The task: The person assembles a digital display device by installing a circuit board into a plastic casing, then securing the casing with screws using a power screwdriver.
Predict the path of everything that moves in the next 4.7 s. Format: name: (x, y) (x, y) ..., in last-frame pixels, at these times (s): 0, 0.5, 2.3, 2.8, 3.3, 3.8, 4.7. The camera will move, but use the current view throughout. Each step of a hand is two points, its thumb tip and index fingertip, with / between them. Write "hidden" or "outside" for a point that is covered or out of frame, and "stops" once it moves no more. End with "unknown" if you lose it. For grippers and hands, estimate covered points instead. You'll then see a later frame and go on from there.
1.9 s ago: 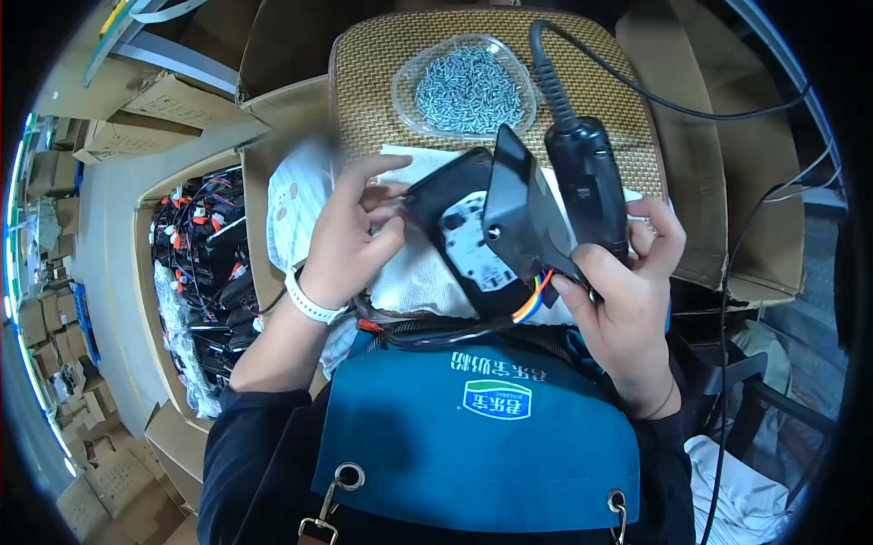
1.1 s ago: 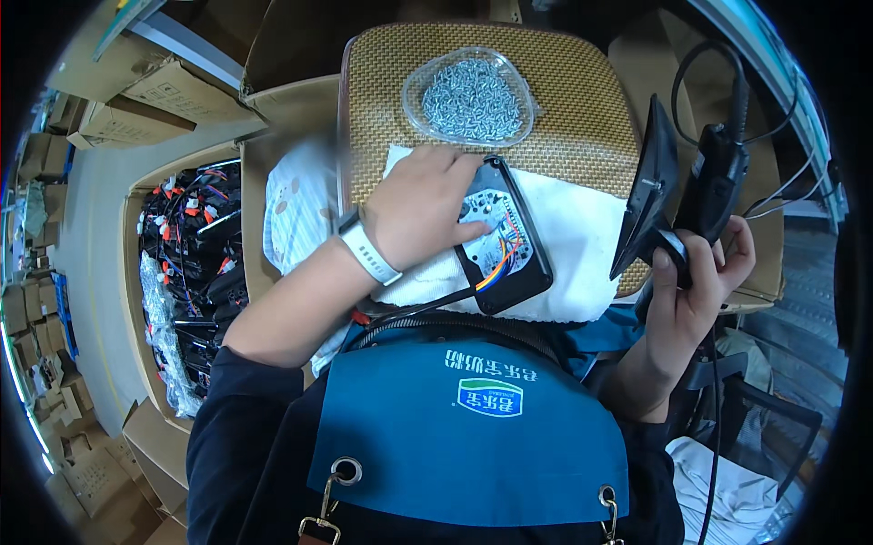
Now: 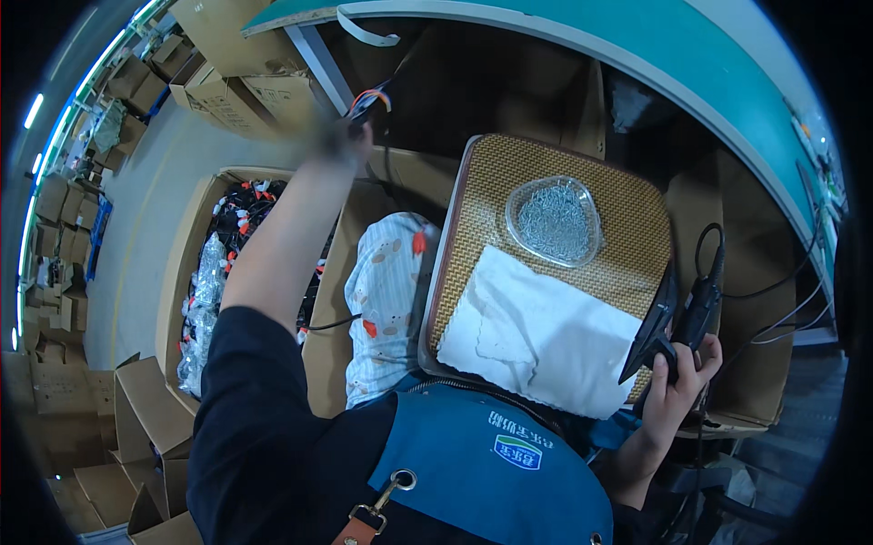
black display casing with exposed circuit board and wires: (360, 109) (439, 92) hidden hidden hidden hidden hidden
black plastic back cover: (652, 327) (631, 318) (566, 306) (562, 305) (556, 305) (546, 303) (544, 301)
black corded power screwdriver: (697, 316) (672, 303) (609, 304) (605, 303) (596, 305) (583, 297) (581, 294)
white cloth: (539, 334) (539, 334) (526, 353) stops
left hand: (346, 120)/(350, 119) (433, 95)/(432, 91) (527, 297)/(529, 302) (523, 298)/(533, 300) (523, 301)/(529, 299) (474, 323)/(493, 293) (506, 311)/(508, 296)
right hand: (662, 354)/(668, 348) (638, 348)/(647, 341) (584, 349)/(585, 334) (580, 348)/(584, 333) (575, 348)/(578, 335) (567, 347)/(569, 331) (565, 344)/(569, 327)

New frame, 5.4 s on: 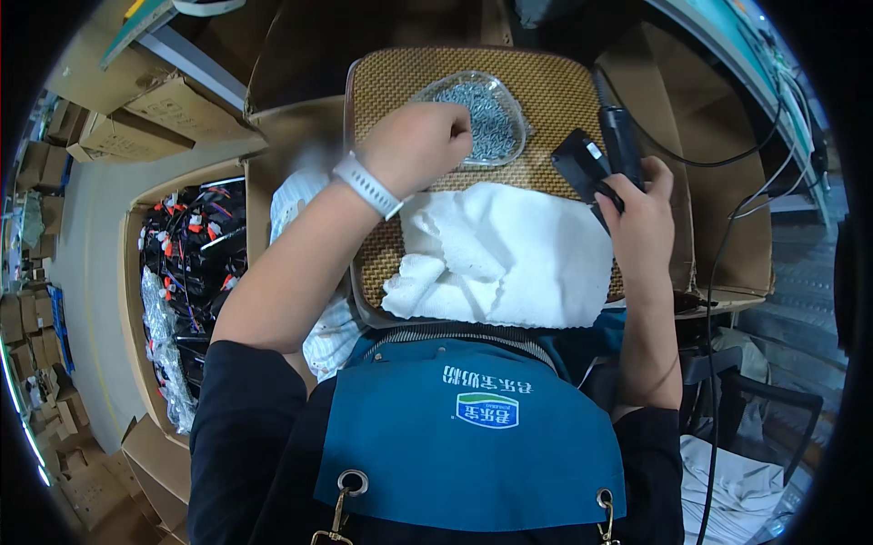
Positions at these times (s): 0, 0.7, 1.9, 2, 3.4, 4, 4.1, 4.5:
black corded power screwdriver: (622, 147) (735, 181) (592, 121) stops
white cloth: (502, 255) (514, 255) (481, 223) (481, 224) (444, 237) (479, 247) (479, 247) (483, 224)
left hand: (462, 138)/(456, 138) (435, 222)/(435, 187) (400, 152)/(388, 141) (396, 152)/(384, 142) (382, 247)/(382, 228) (278, 181)/(425, 158) (293, 193)/(419, 165) (389, 266)/(395, 227)
right hand: (606, 197)/(612, 182) (712, 199)/(723, 196) (436, 285)/(419, 243) (438, 277)/(422, 238) (587, 171)/(463, 163) (648, 192)/(521, 144) (636, 218)/(525, 142) unknown

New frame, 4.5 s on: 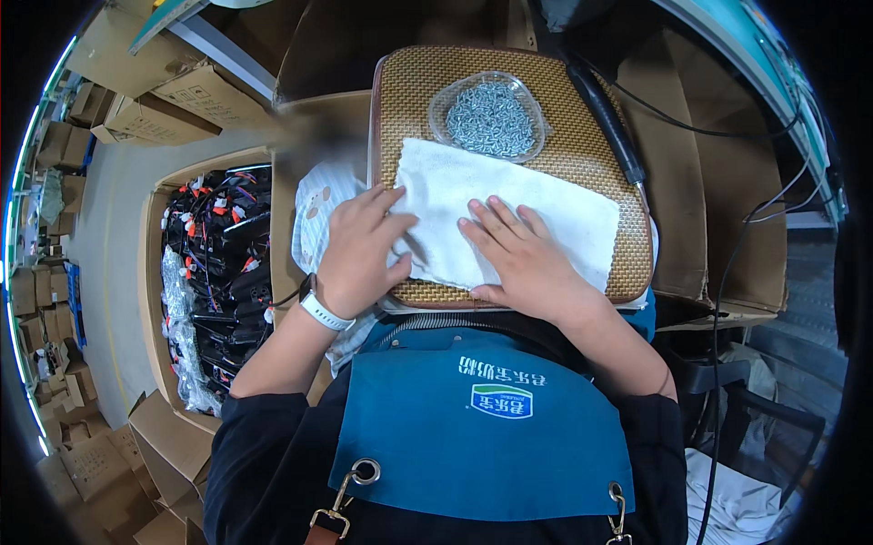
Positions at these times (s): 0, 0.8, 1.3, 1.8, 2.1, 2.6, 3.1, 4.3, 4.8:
white cloth: (502, 218) (493, 229) (496, 229) (501, 233) (559, 219) (569, 247) (561, 246) (509, 243) (503, 241)
left hand: (408, 254)/(417, 216) (397, 245)/(396, 201) (411, 222)/(401, 166) (414, 203)/(399, 181) (522, 295)/(540, 233) (555, 277)/(574, 225) (551, 250)/(561, 193) (529, 267)/(534, 198) (539, 279)/(546, 229)

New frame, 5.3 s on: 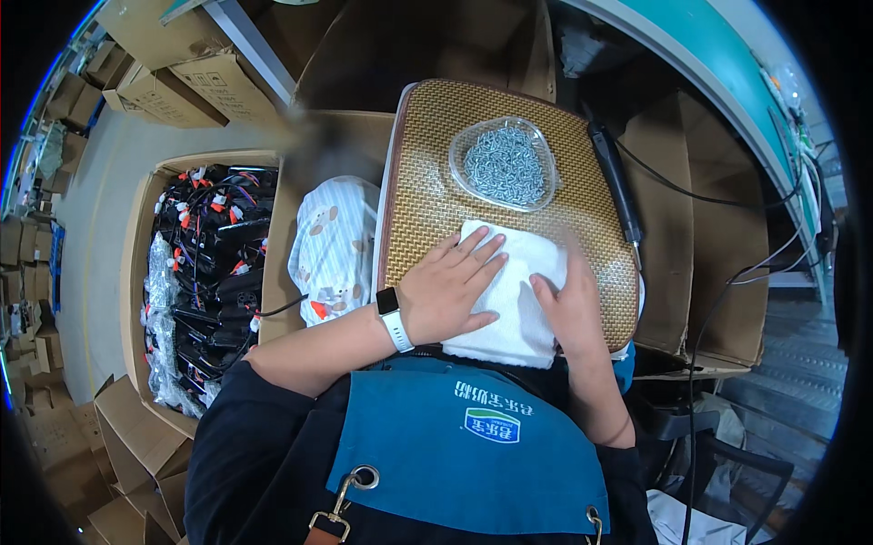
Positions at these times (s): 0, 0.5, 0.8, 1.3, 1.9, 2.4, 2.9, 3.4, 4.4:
black corded power screwdriver: (618, 184) (618, 184) (618, 184) (618, 184) hidden hidden (710, 225) (637, 267) (601, 247)
white cloth: (509, 296) (659, 232) (658, 91) (660, 205) (601, 190) (598, 181) (589, 175) (585, 183) (585, 183)
left hand: (491, 315)/(505, 253) (495, 295)/(514, 245) (490, 343)/(515, 300) (272, 255)/(273, 222) (592, 237)/(612, 195) (595, 220)/(598, 196) (578, 259)/(592, 207) (420, 283)/(380, 234) (254, 282)/(249, 277)
right hand: (534, 279)/(563, 232) (716, 258)/(701, 220) (724, 106)/(694, 84) (696, 181)/(672, 164) (653, 195)/(648, 182) (634, 207)/(629, 195) (708, 251)/(696, 222) (668, 274)/(647, 225) (632, 240)/(599, 209)

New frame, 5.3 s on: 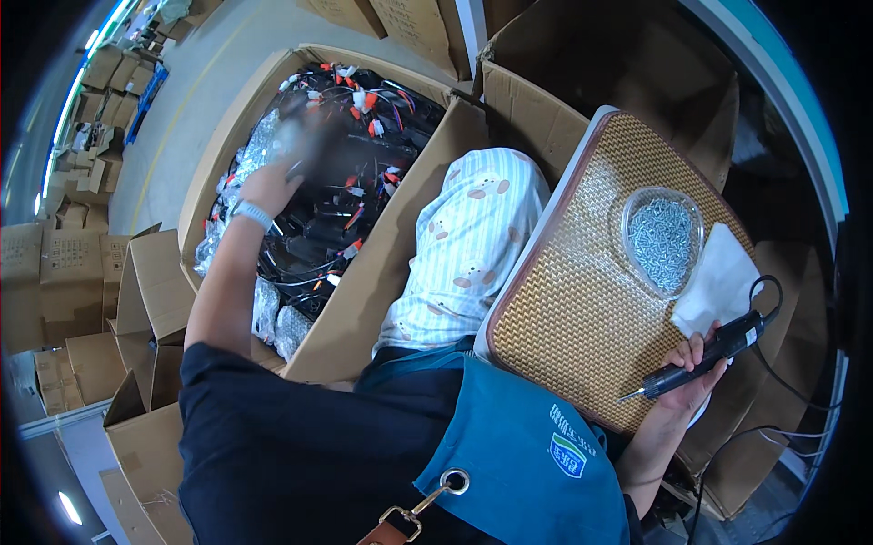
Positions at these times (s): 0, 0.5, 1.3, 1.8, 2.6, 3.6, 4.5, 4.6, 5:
black corded power screwdriver: (704, 354) (706, 358) (705, 482) (683, 430) (638, 423) (680, 386) (665, 388) (663, 390) (656, 390)
black display device with back cover and cable: (303, 157) (225, 86) (636, 401) (633, 379) (632, 337) (620, 343) stops
left hand: (299, 177)/(288, 170) (172, 133)/(191, 105) (630, 387)/(687, 380) (602, 385)/(641, 338) (629, 344)/(641, 315) (613, 335)/(629, 315) (602, 338)/(620, 327) (597, 341)/(618, 327) (588, 358)/(625, 328)
right hand: (722, 362)/(714, 315) (719, 361)/(713, 314) (686, 502)/(682, 439) (671, 456)/(653, 392) (609, 455)/(615, 411) (673, 393)/(660, 351) (652, 402)/(642, 370) (651, 403)/(644, 370) (639, 402)/(636, 376)

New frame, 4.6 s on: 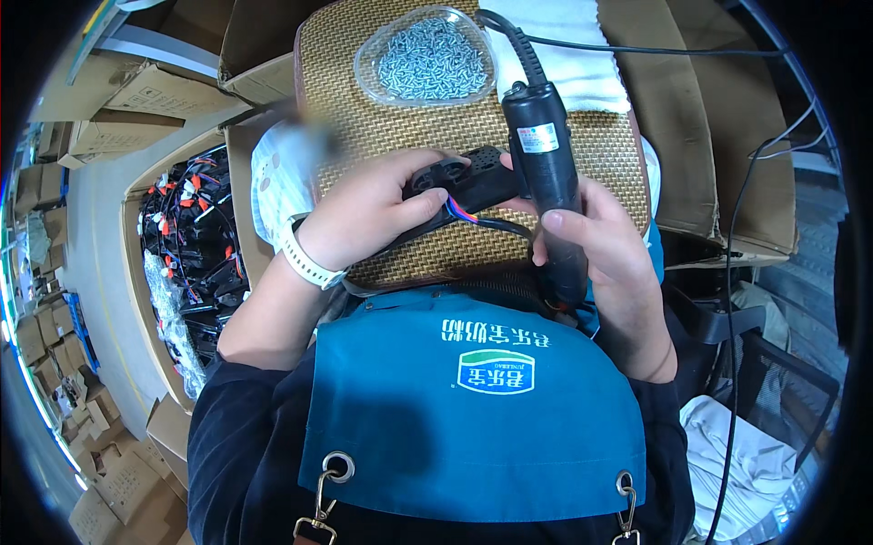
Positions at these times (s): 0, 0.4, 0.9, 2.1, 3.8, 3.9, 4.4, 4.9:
black corded power screwdriver: (548, 184) (552, 191) (763, 186) (626, 80) (668, 202) (666, 202) (657, 224) (680, 230)
black display device with back cover and cable: (450, 191) (465, 186) (486, 187) (489, 200) (491, 215) (491, 215) (492, 222) (489, 233)
left hand: (435, 200)/(455, 168) (455, 221)/(465, 162) (478, 225)/(511, 164) (521, 163)/(522, 129) (539, 174)/(548, 170) (539, 175)/(547, 170) (540, 184)/(545, 179) (537, 211)/(547, 201)
right hand: (542, 209)/(522, 183) (540, 218)/(527, 194) (796, 222)/(761, 118) (589, 97)/(583, 39) (677, 225)/(655, 133) (672, 223)/(654, 133) (629, 238)/(645, 159) (687, 245)/(680, 163)

